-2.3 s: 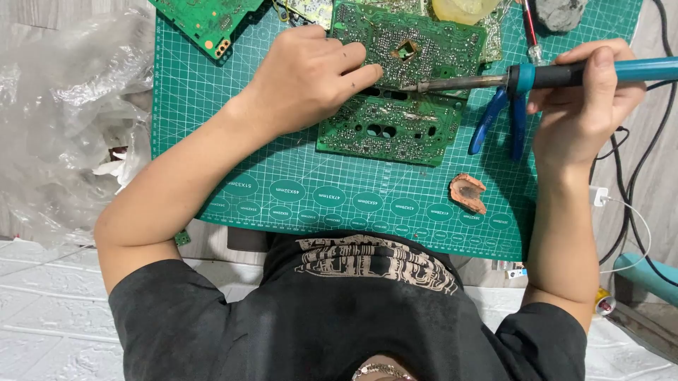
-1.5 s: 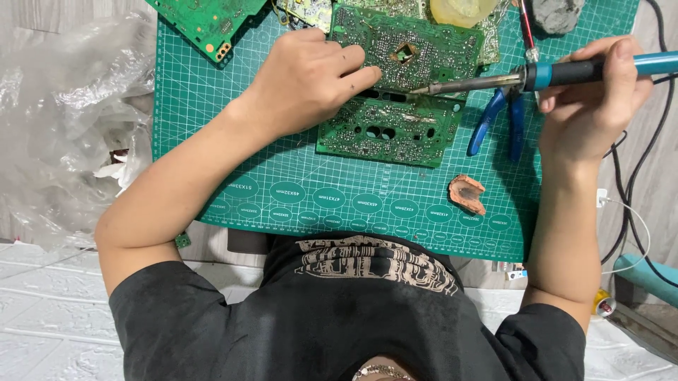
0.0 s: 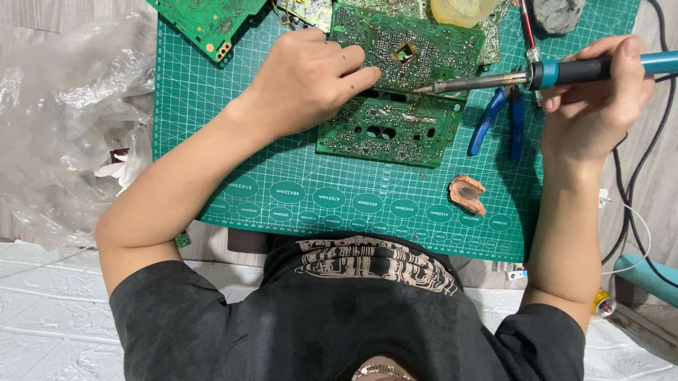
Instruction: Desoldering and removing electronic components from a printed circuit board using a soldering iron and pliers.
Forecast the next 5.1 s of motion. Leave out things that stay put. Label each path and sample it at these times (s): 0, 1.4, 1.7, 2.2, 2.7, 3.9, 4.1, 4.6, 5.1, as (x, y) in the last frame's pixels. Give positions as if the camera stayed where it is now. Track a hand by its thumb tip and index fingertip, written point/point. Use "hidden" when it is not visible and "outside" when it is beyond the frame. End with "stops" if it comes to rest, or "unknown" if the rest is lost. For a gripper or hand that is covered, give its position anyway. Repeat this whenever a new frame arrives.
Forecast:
teal and black soldering iron: (564, 72) (539, 75) (542, 75) (538, 75) (538, 76) (542, 73) (546, 74) (541, 75) (540, 75)
right hand: (623, 49)/(582, 61) (597, 53)/(564, 67) (600, 52)/(566, 67) (594, 54)/(564, 66) (594, 54)/(562, 67) (600, 53)/(565, 67) (606, 52)/(570, 66) (597, 55)/(566, 67) (596, 54)/(563, 67)

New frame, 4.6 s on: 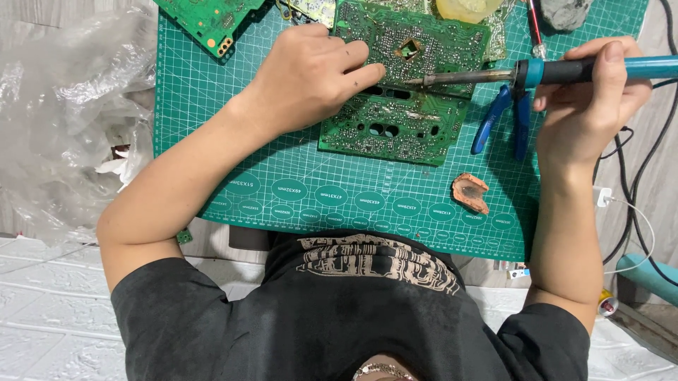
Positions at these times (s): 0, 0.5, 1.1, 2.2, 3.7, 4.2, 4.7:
right hand: (607, 52)/(575, 64) (607, 51)/(572, 64) (613, 51)/(574, 62) (617, 51)/(577, 63) (623, 49)/(580, 63) stops

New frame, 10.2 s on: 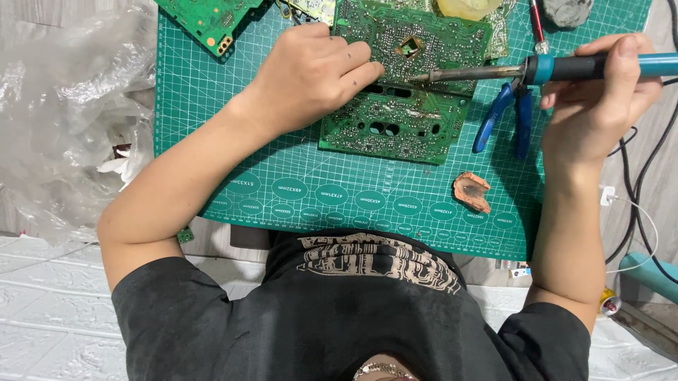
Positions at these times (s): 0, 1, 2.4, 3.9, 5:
right hand: (624, 46)/(584, 60) (609, 47)/(582, 58) (619, 44)/(578, 57) (615, 46)/(576, 58) (612, 38)/(573, 54)

